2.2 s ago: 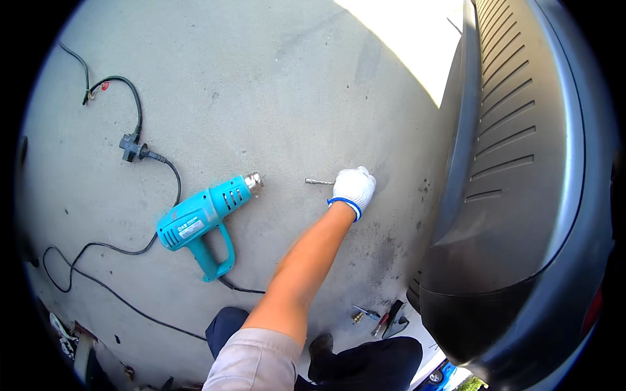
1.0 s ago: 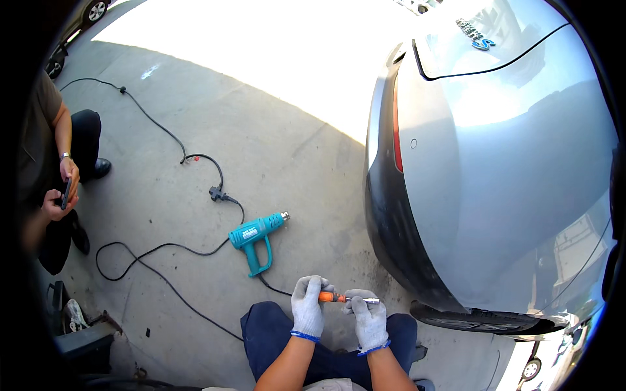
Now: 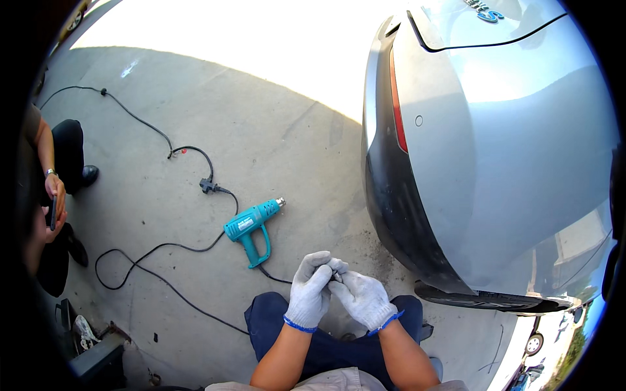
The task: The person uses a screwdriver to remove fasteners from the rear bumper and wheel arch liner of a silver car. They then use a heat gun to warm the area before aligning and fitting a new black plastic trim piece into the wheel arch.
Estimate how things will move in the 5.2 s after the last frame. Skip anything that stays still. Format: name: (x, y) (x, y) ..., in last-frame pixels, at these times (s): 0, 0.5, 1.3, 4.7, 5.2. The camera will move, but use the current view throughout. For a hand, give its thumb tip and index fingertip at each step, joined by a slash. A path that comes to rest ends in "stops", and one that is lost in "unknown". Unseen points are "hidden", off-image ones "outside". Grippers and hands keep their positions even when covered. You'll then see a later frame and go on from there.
orange-handled nut driver: hidden hidden (342, 267) (357, 197) (354, 199)
left hand: (329, 269)/(328, 256) (343, 279)/(342, 262) (316, 261)/(322, 252) (346, 196)/(352, 193) (341, 200)/(342, 191)
right hand: (332, 284)/(338, 284) (338, 282)/(339, 276) (351, 283)/(357, 263) unknown

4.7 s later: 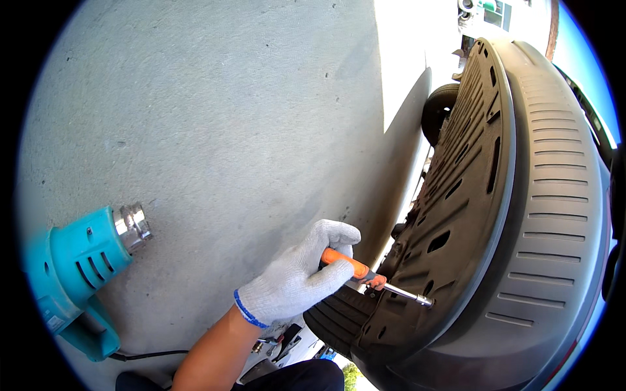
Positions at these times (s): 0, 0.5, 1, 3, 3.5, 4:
orange-handled nut driver: (375, 280) (352, 278) (350, 273) (368, 276) (374, 275) (357, 277)
left hand: (346, 255)/(353, 242) (332, 263)/(338, 230) (336, 255)/(345, 234) (343, 256)/(351, 234) (308, 220)/(346, 239) (309, 215)/(332, 239)

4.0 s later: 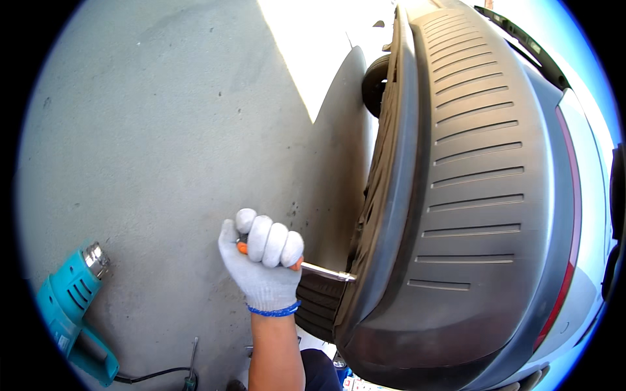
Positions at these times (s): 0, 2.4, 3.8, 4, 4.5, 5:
orange-handled nut driver: (296, 264) (223, 296) hidden (249, 329) stops
left hand: (228, 219)/(244, 234) (198, 278)/(208, 274) (528, 209)/(486, 137) (468, 222)/(426, 155) (463, 195)/(426, 144) (491, 212)/(450, 153)
right hand: (516, 390)/(543, 375) (518, 378)/(538, 368) outside/(510, 376) (495, 388)/(500, 373) (502, 387)/(509, 381) (503, 381)/(514, 378)

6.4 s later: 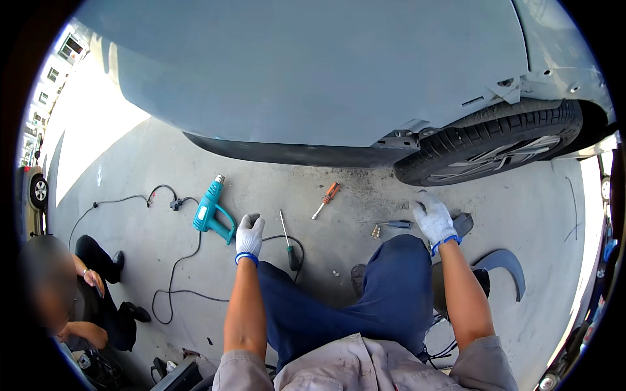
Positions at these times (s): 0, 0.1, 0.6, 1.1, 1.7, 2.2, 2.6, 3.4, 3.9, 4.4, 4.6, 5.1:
long blue-grey-handled screwdriver: (386, 223) (386, 223) (386, 223) (386, 223) (386, 224) (370, 234) (369, 231) (352, 220) (383, 221) (413, 250) (407, 243) (337, 202)
small metal screw: hidden hidden hidden hidden hidden hidden (308, 217) hidden hidden (387, 228) (374, 223) (330, 172)
left hand: (260, 220)/(258, 216) (275, 220)/(272, 214) (323, 192)/(317, 183) (322, 149)/(318, 145) (328, 203)/(331, 201) (309, 215)/(315, 209) (302, 218)/(308, 211) (332, 207)/(334, 204) (380, 218)/(385, 206) (335, 198)/(346, 187) (335, 182)/(352, 186) (314, 152)/(328, 155)
right hand: (412, 206)/(411, 202) (409, 224)/(409, 221) (397, 263)/(397, 263) (392, 272)/(395, 270) (396, 234)/(400, 223) (392, 248)/(394, 226) (395, 247)/(398, 226) (369, 221)/(363, 215) (380, 233)/(380, 218) (419, 267)/(425, 253) (418, 260)/(423, 248) (338, 220)/(341, 214)

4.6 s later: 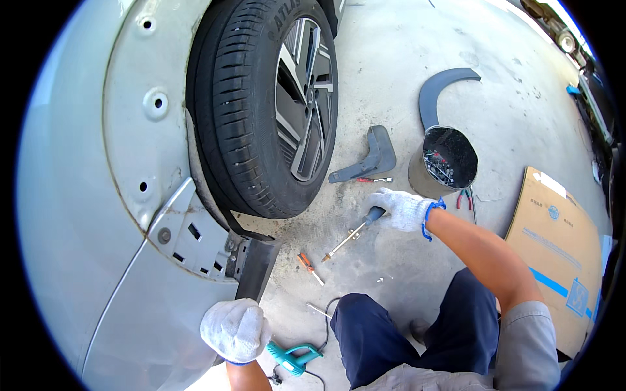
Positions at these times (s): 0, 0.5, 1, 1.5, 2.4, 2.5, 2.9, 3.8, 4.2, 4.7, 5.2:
long blue-grey-handled screwdriver: (358, 230) (311, 263) (281, 271) (277, 275) (312, 281) (319, 282) (334, 283) stops
small metal screw: (326, 258) (283, 262) (253, 272) hidden hidden hidden hidden hidden hidden hidden hidden
left hand: (254, 316)/(257, 310) (231, 319)/(235, 312) (244, 279)/(230, 282) (244, 272)/(230, 274) (236, 283)/(218, 284) (233, 288)/(215, 288) (235, 278)/(216, 275) (227, 280)/(207, 277) (224, 286)/(204, 283) (219, 293)/(197, 290) (216, 299)/(193, 296)
right hand: (378, 224)/(370, 212) (328, 268)/(324, 261) (300, 268)/(298, 258) (297, 269)/(294, 261) (277, 235)/(273, 238) (273, 245)/(269, 248) (251, 254)/(249, 254) (243, 263)/(235, 259) (250, 252)/(247, 254) (245, 254)/(238, 260) (252, 252)/(246, 258)

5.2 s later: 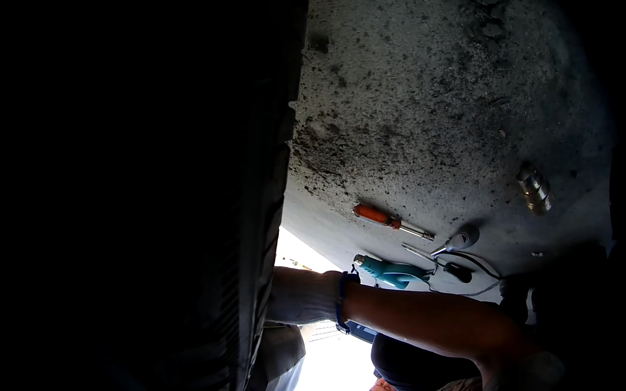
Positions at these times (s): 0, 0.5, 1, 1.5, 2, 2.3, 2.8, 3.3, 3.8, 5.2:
left hand: outside outside outside outside outside outside outside (336, 381)/(332, 387) (443, 246)/(443, 234) (252, 280)/(253, 256)
right hand: (247, 308)/(247, 314) (236, 297)/(248, 312) (249, 300)/(249, 305) (256, 304)/(256, 307) (244, 300)/(242, 293) (251, 292)/(248, 281) (262, 280)/(257, 275) (255, 271)/(249, 267) (276, 297)/(249, 298) (244, 292)/(227, 288)

